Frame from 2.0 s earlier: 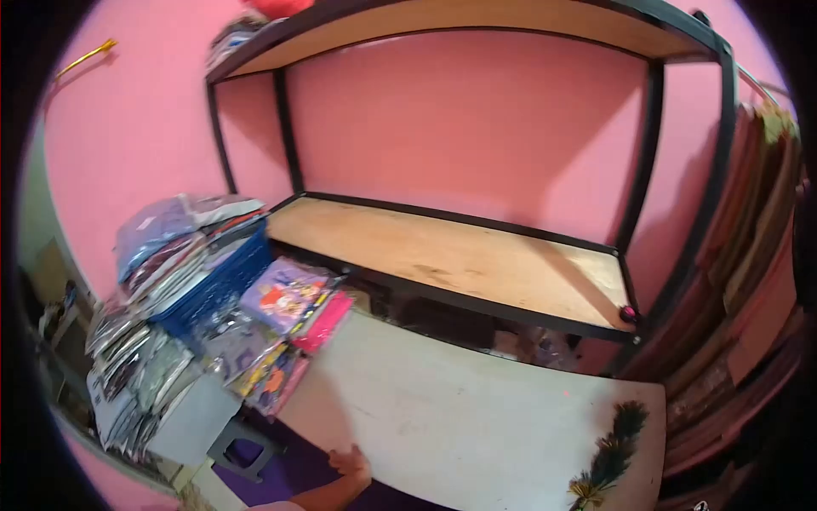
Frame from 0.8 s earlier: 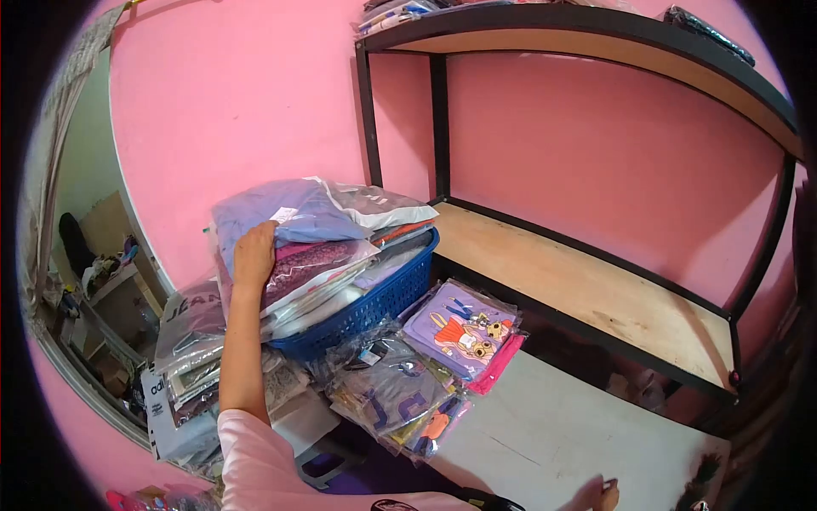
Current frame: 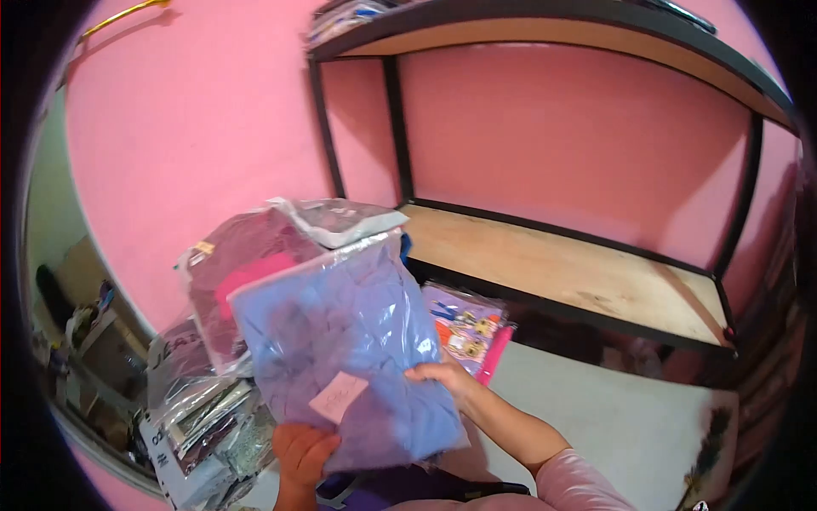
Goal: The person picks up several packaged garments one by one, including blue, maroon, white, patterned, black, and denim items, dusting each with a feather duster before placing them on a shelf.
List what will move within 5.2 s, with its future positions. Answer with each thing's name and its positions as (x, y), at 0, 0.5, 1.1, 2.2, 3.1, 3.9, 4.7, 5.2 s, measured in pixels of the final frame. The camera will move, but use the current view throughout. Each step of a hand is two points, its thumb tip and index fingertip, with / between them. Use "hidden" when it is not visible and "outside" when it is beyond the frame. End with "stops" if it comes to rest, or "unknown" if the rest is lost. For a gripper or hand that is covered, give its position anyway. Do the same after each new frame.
blue garment in clear plastic bag: (347, 355) (613, 433) (609, 437) (606, 450) (625, 435) stops
green and yellow feather duster: (706, 457) (706, 457) (706, 457) (706, 457) (709, 449) (613, 464) (664, 411) (661, 411)
left hand: (335, 448)/(337, 439) (590, 428)/(605, 419) (577, 466)/(562, 457) (590, 380)/(585, 385) (579, 433)/(569, 424) (559, 486)/(551, 485) (552, 485)/(550, 483) (558, 488)/(551, 493)
right hand: (409, 377)/(400, 345) (638, 430)/(634, 416) (644, 469)/(655, 460) (662, 392)/(661, 398) (693, 475)/(712, 471) (657, 494)/(662, 488) (673, 455)/(676, 457) (671, 455)/(673, 456)

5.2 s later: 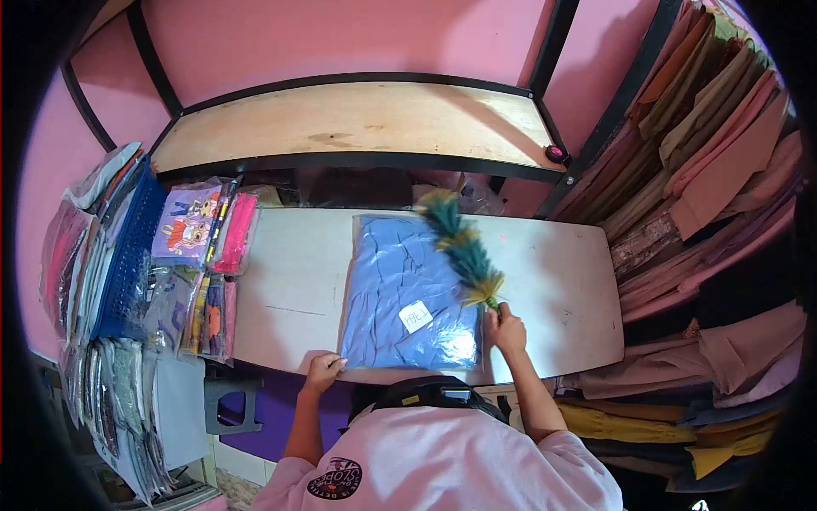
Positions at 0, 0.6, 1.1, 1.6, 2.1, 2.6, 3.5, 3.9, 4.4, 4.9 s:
blue garment in clear plastic bag: (411, 294) (409, 292) (412, 293) (415, 293) (415, 293) (415, 293) (389, 246) (405, 285) stops
green and yellow feather duster: (465, 253) (444, 259) (462, 276) (478, 266) (487, 285) (460, 275) (531, 284) (502, 275) (481, 248) (461, 250)
left hand: (344, 360)/(342, 366) (347, 365)/(339, 373) (347, 365)/(339, 371) (347, 367)/(338, 372) (346, 366)/(339, 370) (349, 362)/(336, 361) (436, 285)/(433, 244) (343, 299)/(325, 293) (350, 332)/(344, 332) (345, 353)/(336, 354)
right hand: (488, 312)/(498, 312) (478, 326)/(488, 324) (499, 346)/(508, 344) (503, 333)/(510, 332) (511, 352)/(519, 350) (496, 337)/(505, 336) (536, 345)/(529, 355) (517, 346)/(516, 348) (496, 317)/(504, 319) (481, 320)/(491, 323)

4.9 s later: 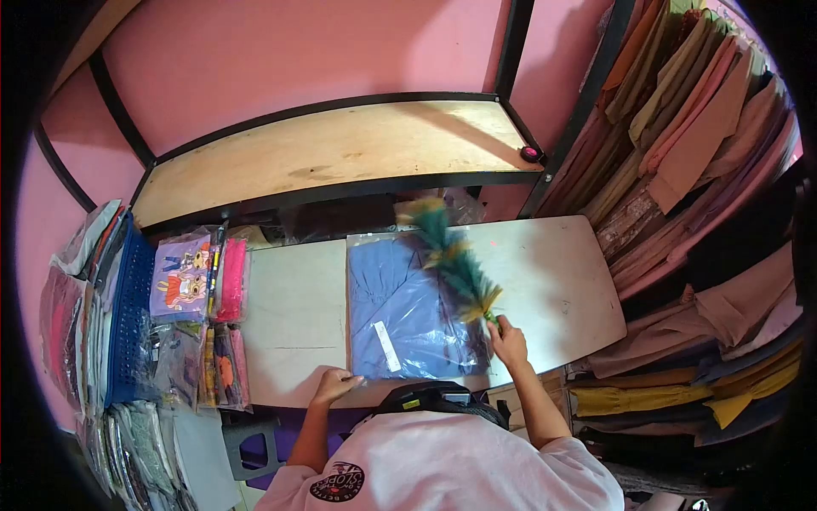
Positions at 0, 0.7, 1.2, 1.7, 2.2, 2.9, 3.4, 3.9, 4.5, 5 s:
green and yellow feather duster: (454, 262) (414, 304) (423, 276) (426, 321) (439, 281) (408, 324) (423, 291) (465, 268) (413, 266) (514, 268)
left hand: (361, 380)/(353, 383) (359, 384)/(355, 385) (359, 383)/(354, 383) (359, 384)/(353, 385) (359, 384)/(352, 384) (357, 385)/(353, 384) (359, 384)/(351, 385) (360, 348)/(351, 353) (362, 349)/(353, 344) (362, 342)/(349, 339)
right hand: (487, 326)/(496, 326) (472, 357)/(480, 352) (470, 340)/(479, 338) (493, 376)/(499, 370) (485, 346)/(493, 345) (483, 370)/(490, 365) (479, 351)/(487, 347) (491, 335)/(499, 336) (461, 324)/(472, 324) (521, 324)/(528, 327)

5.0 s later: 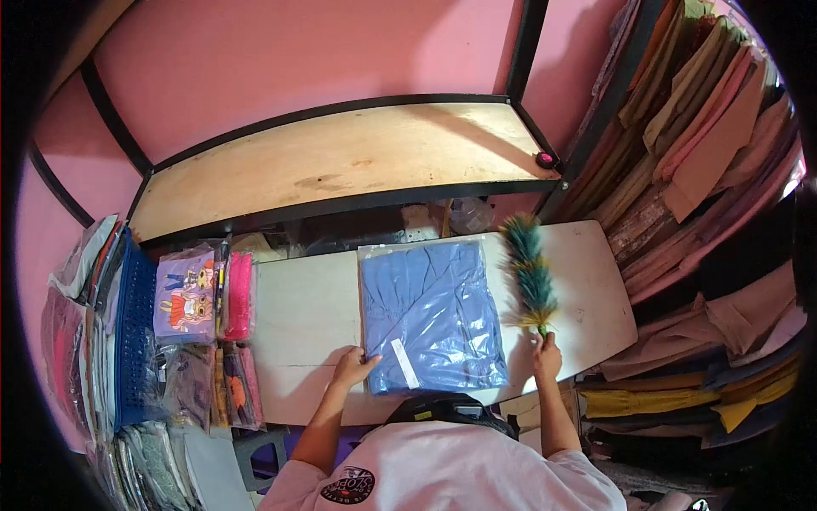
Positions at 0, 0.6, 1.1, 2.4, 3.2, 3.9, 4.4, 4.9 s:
blue garment in clear plastic bag: (429, 318) (431, 322) (429, 323) (426, 319) (450, 325) (485, 128) (473, 145) (479, 146)
green and yellow feather duster: (530, 277) (536, 273) (536, 273) (478, 315) (548, 289) stops
left hand: (378, 357)/(364, 354) (381, 253)/(378, 240) (378, 250)/(374, 250) (386, 347)/(374, 340) (423, 343)/(399, 302) (467, 116)/(436, 76) (450, 157)/(417, 136) (455, 168)/(431, 143)
right hand: (538, 336)/(545, 338) (475, 246)/(485, 243) (477, 238)/(481, 244) (514, 374)/(523, 372) (506, 337)/(497, 312) (551, 122)/(548, 86) (534, 159)/(545, 141) (542, 157)/(546, 143)

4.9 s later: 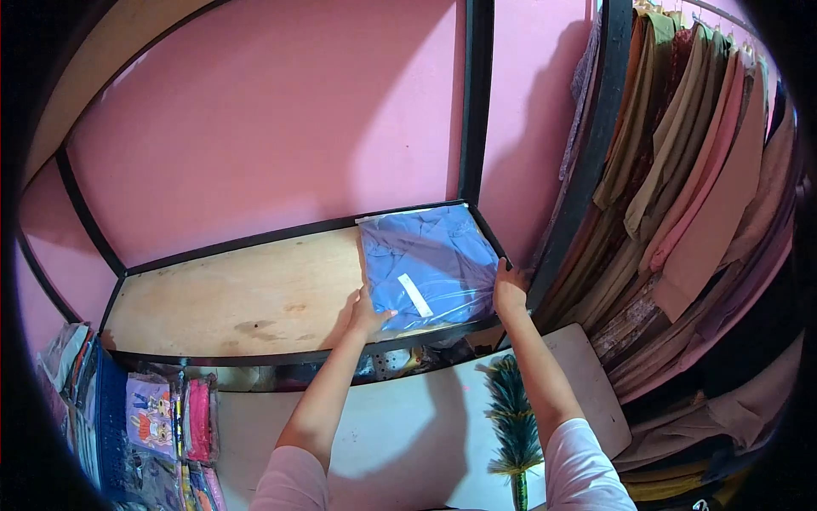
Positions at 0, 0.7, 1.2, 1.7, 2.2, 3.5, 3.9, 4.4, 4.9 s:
maroon garment in printed plastic bag: hidden hidden hidden hidden hidden (182, 435) (323, 470) (372, 461) (385, 454)
green and yellow feather duster: (513, 422) (513, 422) (513, 422) (513, 422) (513, 422) (513, 422) (513, 422) (513, 422) (470, 422)
left hand: (393, 311)/(366, 282) (385, 335)/(365, 312) outside/(307, 507) (110, 454)/(102, 448) unknown
right hand: (499, 280)/(503, 260) (469, 310)/(496, 289) (489, 463)/(483, 456) (460, 480)/(462, 466) (263, 468)/(255, 456) (198, 478)/(197, 460) (366, 507)/(369, 493) (440, 485)/(445, 487) (487, 490)/(496, 485)

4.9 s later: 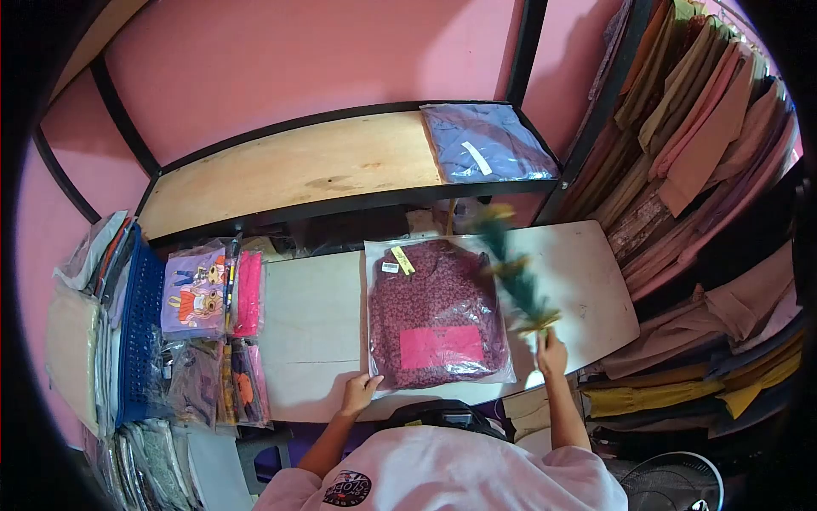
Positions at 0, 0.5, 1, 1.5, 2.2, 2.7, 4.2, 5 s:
maroon garment in printed plastic bag: (437, 313) (432, 316) (432, 315) (388, 280) (417, 307) (414, 308) (462, 311) (461, 316)
green and yellow feather duster: (517, 277) (458, 264) (531, 280) (546, 289) (401, 341) (400, 352) (447, 334) (535, 300)
left hand: (381, 377)/(373, 384) (377, 387)/(366, 394) (380, 369)/(373, 364) (405, 307)/(401, 274) (370, 358)/(362, 353) (372, 372)/(365, 368) (406, 368)/(401, 370) (399, 392)/(390, 390)
right hand: (537, 337)/(542, 336) (501, 315)/(512, 316) (547, 330)/(550, 338) (559, 338)/(552, 350) (479, 342)/(485, 338) (474, 362)/(480, 356) (520, 358)/(526, 358) (554, 347)/(558, 354)

